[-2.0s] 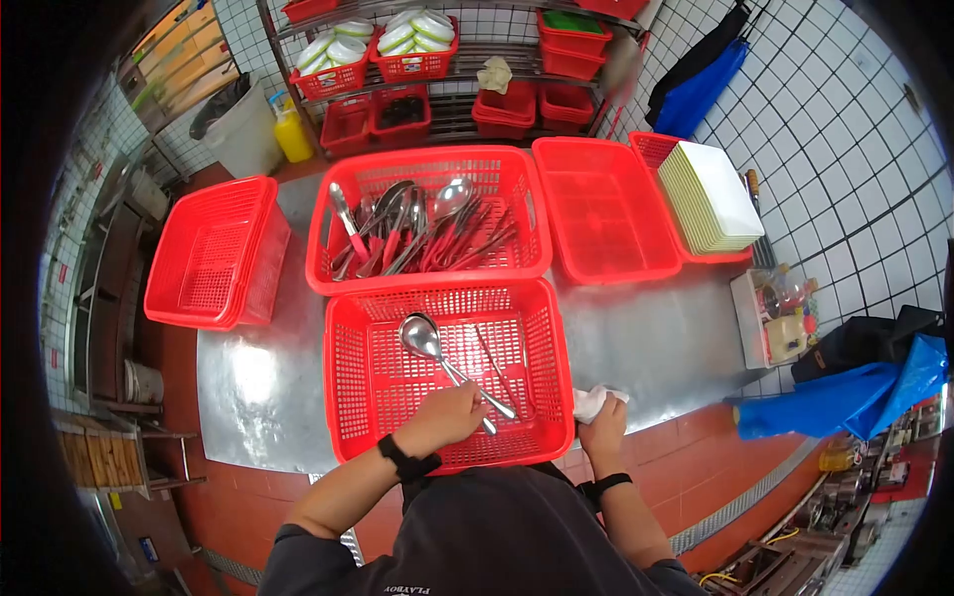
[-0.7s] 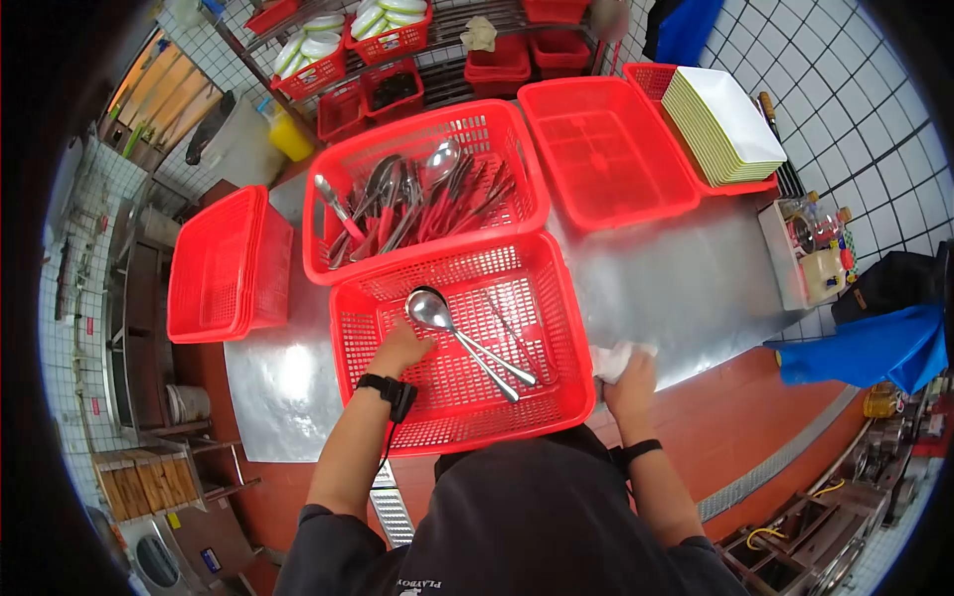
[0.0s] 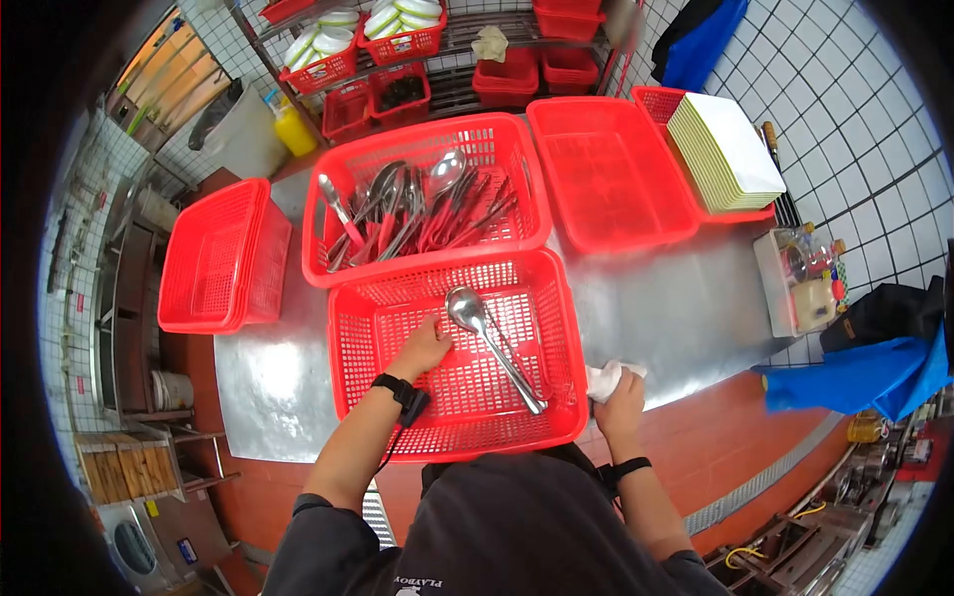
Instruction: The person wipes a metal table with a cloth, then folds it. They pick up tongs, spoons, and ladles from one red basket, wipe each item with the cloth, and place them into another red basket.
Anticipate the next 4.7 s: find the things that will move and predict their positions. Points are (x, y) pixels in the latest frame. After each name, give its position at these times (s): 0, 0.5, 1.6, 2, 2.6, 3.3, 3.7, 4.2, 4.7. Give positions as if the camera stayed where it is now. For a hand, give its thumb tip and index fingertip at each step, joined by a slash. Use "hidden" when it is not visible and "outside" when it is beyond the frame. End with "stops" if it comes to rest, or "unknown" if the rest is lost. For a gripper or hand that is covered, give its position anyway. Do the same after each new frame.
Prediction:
white cloth: (610, 380) (605, 377) (605, 376) (604, 377) (605, 376) (611, 372) (582, 357) (465, 378) (602, 287)
red-handled steel tongs: (380, 223) (380, 223) (377, 218) (381, 223) (381, 221) (360, 354) (430, 327) (535, 371) (490, 382)
left hand: (449, 337)/(437, 319) (361, 247)/(350, 236) (385, 245)/(365, 251) (405, 255)/(384, 238) (402, 253)/(383, 229) (340, 413)/(362, 398) (417, 433)/(414, 403) (458, 472)/(472, 435) (424, 472)/(435, 434)
right hand: (599, 398)/(621, 368) (601, 393)/(621, 363) (600, 397)/(621, 364) (599, 397)/(621, 363) (600, 395)/(623, 363) (604, 382)/(616, 354) (625, 375)/(586, 328) (463, 391)/(462, 353) (613, 275)/(606, 253)

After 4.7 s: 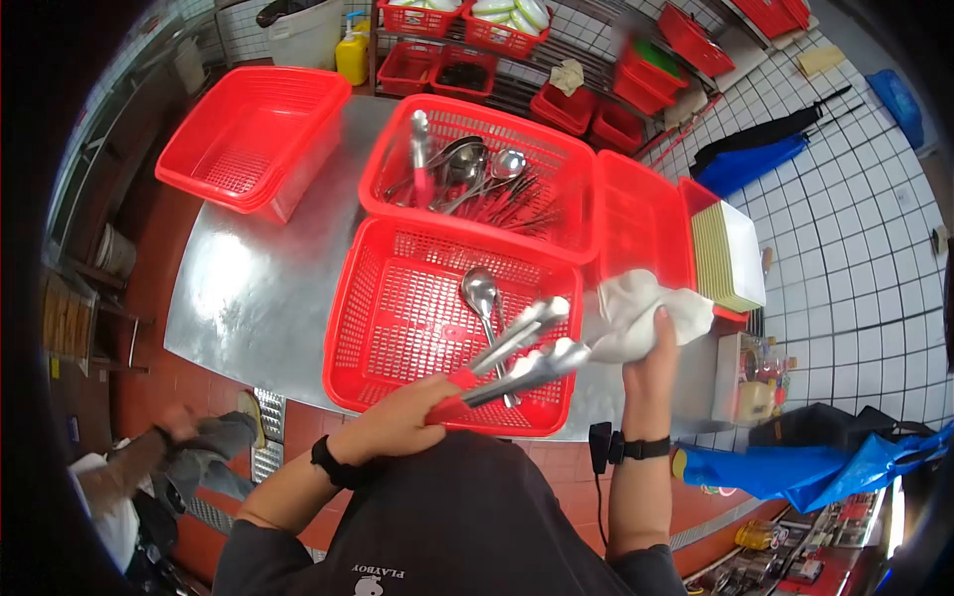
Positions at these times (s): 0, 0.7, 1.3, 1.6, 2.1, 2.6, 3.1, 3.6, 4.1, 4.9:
white cloth: (647, 316) (583, 367) (602, 419) (597, 415) (597, 416) (594, 414) (589, 415) (589, 413) (590, 410) (599, 394)
red-handled steel tongs: (504, 365) (528, 368) (433, 356) (486, 366) (483, 343) stops
left hand: (444, 428)/(470, 393) (474, 422)/(489, 393) (400, 412)/(404, 389) (457, 402)/(462, 382) (490, 417)/(491, 393) (427, 404)/(423, 389) (422, 401)/(419, 386) (456, 359)/(461, 346) (469, 257)/(468, 246) (424, 198)/(411, 193)
right hand: (664, 309)/(655, 293) (590, 356)/(573, 334) (587, 417)/(605, 406) (587, 415)/(611, 410) (586, 413)/(593, 414) (583, 417)/(592, 412) (578, 422)/(603, 413) (574, 424)/(607, 413) (572, 421)/(606, 407) (587, 402)/(617, 388)

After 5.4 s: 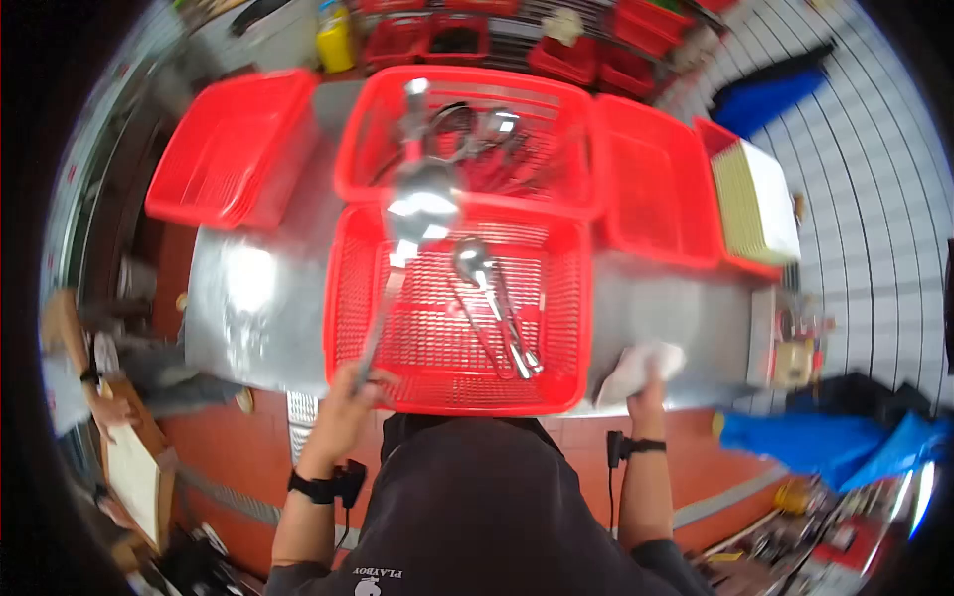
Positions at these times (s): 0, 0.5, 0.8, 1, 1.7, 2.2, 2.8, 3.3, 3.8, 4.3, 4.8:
white cloth: (641, 368) (533, 312) (571, 313) (708, 313) (563, 319) (471, 351) (526, 431) (616, 488) (638, 559) (635, 580) (635, 578)
long steel ladle spoon: (396, 276) (535, 386) (498, 361) (473, 313) (504, 358) (474, 339) (466, 430) (491, 472) (584, 564) (591, 592) (580, 595)
left hand: (373, 386)/(376, 362) (435, 430)/(440, 427) (403, 410)/(410, 413) (391, 388)/(397, 397) (423, 412)/(423, 407) (406, 411)/(402, 399) (382, 450)/(379, 440) (402, 487)/(396, 476) (526, 580)/(513, 573) outside outside
right hand: (649, 358)/(646, 347) (623, 307)/(566, 283) (653, 320)/(616, 287) (775, 347)/(740, 291) (578, 323)/(598, 283) (476, 326)/(452, 320) (546, 424)/(524, 398) (576, 474)/(575, 462) (636, 557)/(638, 535) (625, 585)/(634, 566) (623, 571)/(641, 565)

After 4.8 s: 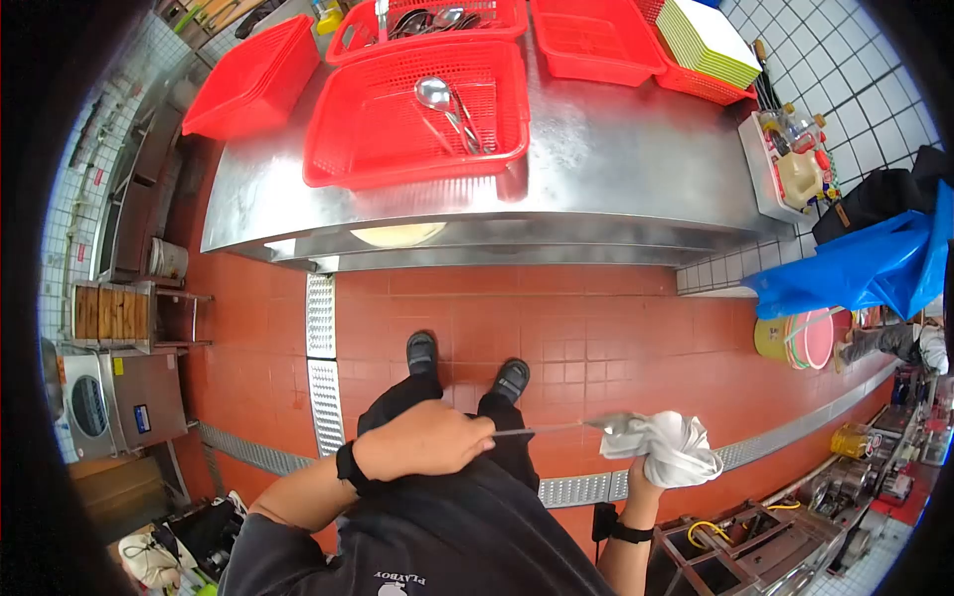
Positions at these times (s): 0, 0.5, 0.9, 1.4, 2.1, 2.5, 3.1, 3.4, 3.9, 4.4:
white cloth: (666, 446) (568, 387) (532, 347) (624, 243) (583, 124) (583, 122) (589, 125) (586, 122) stops
long steel ladle spoon: (566, 426) (358, 227) (325, 172) (347, 136) (362, 133) (364, 134) (369, 132) (368, 132) (394, 130) (394, 130)
left hand: (488, 446)/(471, 441) (299, 289)/(303, 291) (288, 217)/(295, 220) (343, 134)/(350, 140) (349, 164)/(345, 154) (353, 158)/(344, 148) (362, 150)/(354, 142) (363, 150)/(355, 151) stops
right hand: (647, 434)/(671, 421) (564, 374)/(575, 370) (518, 333)/(538, 331) (610, 232)/(618, 237) (562, 143)/(586, 125) (563, 140)/(589, 122) (568, 147)/(594, 129) (564, 145)/(590, 127) (563, 143)/(588, 124) (560, 137)/(584, 125)

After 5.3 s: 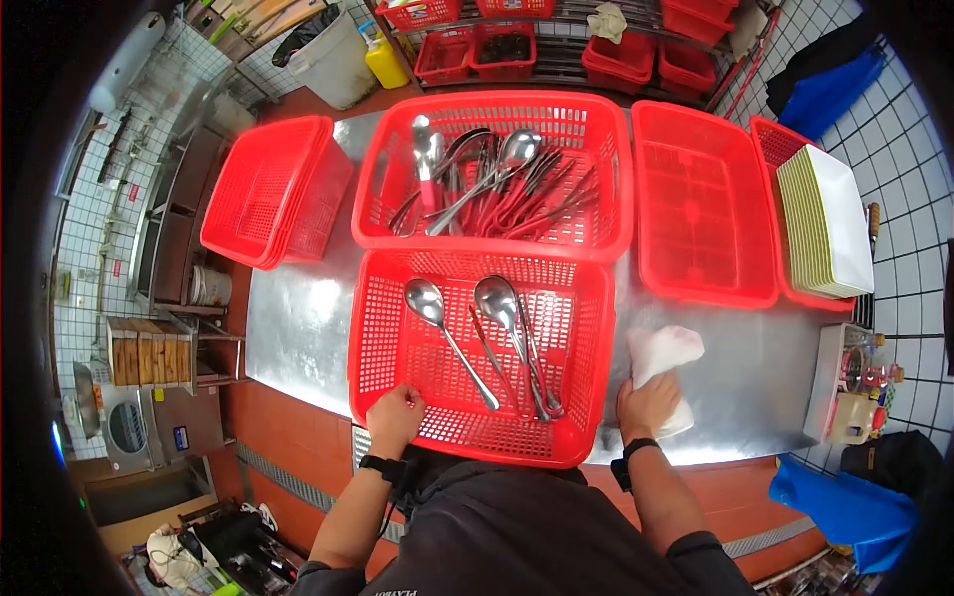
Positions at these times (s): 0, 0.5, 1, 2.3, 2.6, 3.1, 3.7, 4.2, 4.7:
white cloth: (662, 365) (662, 363) (664, 361) (663, 362) (661, 361) (660, 359) (663, 375) (543, 420) (558, 416)
steel tongs with pink-red grip: (426, 165) (426, 165) (426, 165) (408, 187) (402, 280) (347, 362) (343, 401) (442, 410) (513, 398)
left hand: (415, 396)/(410, 399) (416, 396)/(412, 397) (386, 249)/(384, 237) (413, 228)/(413, 206) (398, 342)/(396, 311) (360, 420)/(312, 390) (339, 429)/(311, 387) (476, 487)/(442, 399) (533, 471)/(490, 386)
right hand: (631, 382)/(663, 370) (632, 382)/(662, 371) (631, 380)/(665, 369) (631, 386)/(667, 366) (629, 383)/(666, 362) (631, 379)/(664, 366) (675, 365)/(673, 345) (572, 484)/(598, 384) (546, 472)/(543, 396)

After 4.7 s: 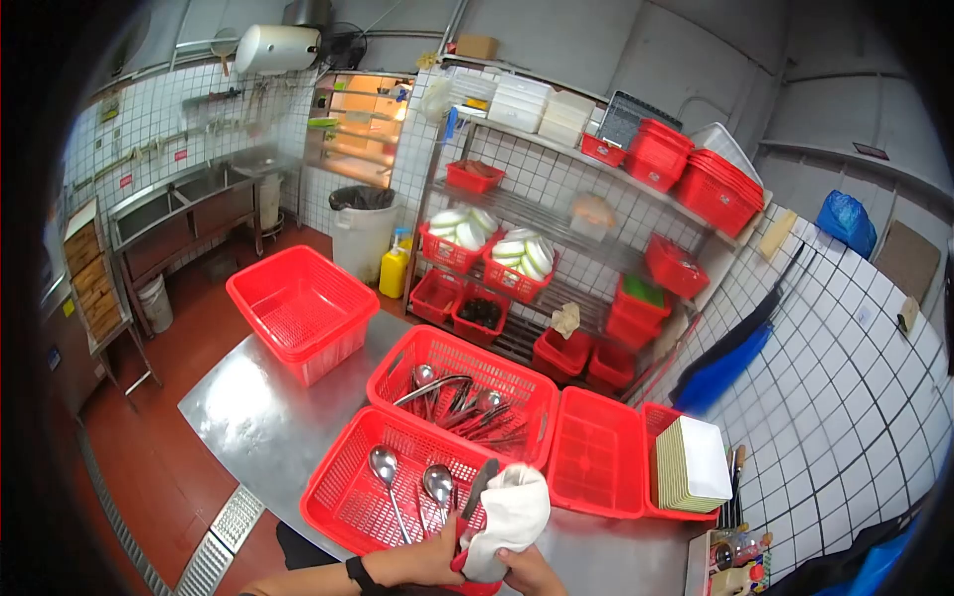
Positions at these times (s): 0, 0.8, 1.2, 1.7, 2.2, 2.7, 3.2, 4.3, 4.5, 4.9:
white cloth: (508, 516) (516, 520) (520, 514) (512, 521) (501, 527) (581, 547) (560, 558) stops
steel tongs with pink-red grip: (473, 513) (483, 508) (473, 513) (472, 521) (473, 518) (419, 512) (403, 508) (419, 489) (423, 503) (453, 517)
left hand: (469, 572)/(455, 506) (465, 576)/(472, 518) (469, 563)/(471, 504) (471, 579)/(471, 510) (456, 590)/(467, 550) (392, 558)/(381, 509) (392, 543)/(365, 504) (407, 520)/(399, 515) (413, 526)/(403, 524) (449, 544)/(430, 525)
right hand: (498, 545)/(496, 510) (494, 537)/(497, 508) (498, 534)/(505, 509) (491, 540)/(494, 518) (503, 553)/(511, 534) (574, 548)/(591, 539) (547, 573)/(562, 571) stops

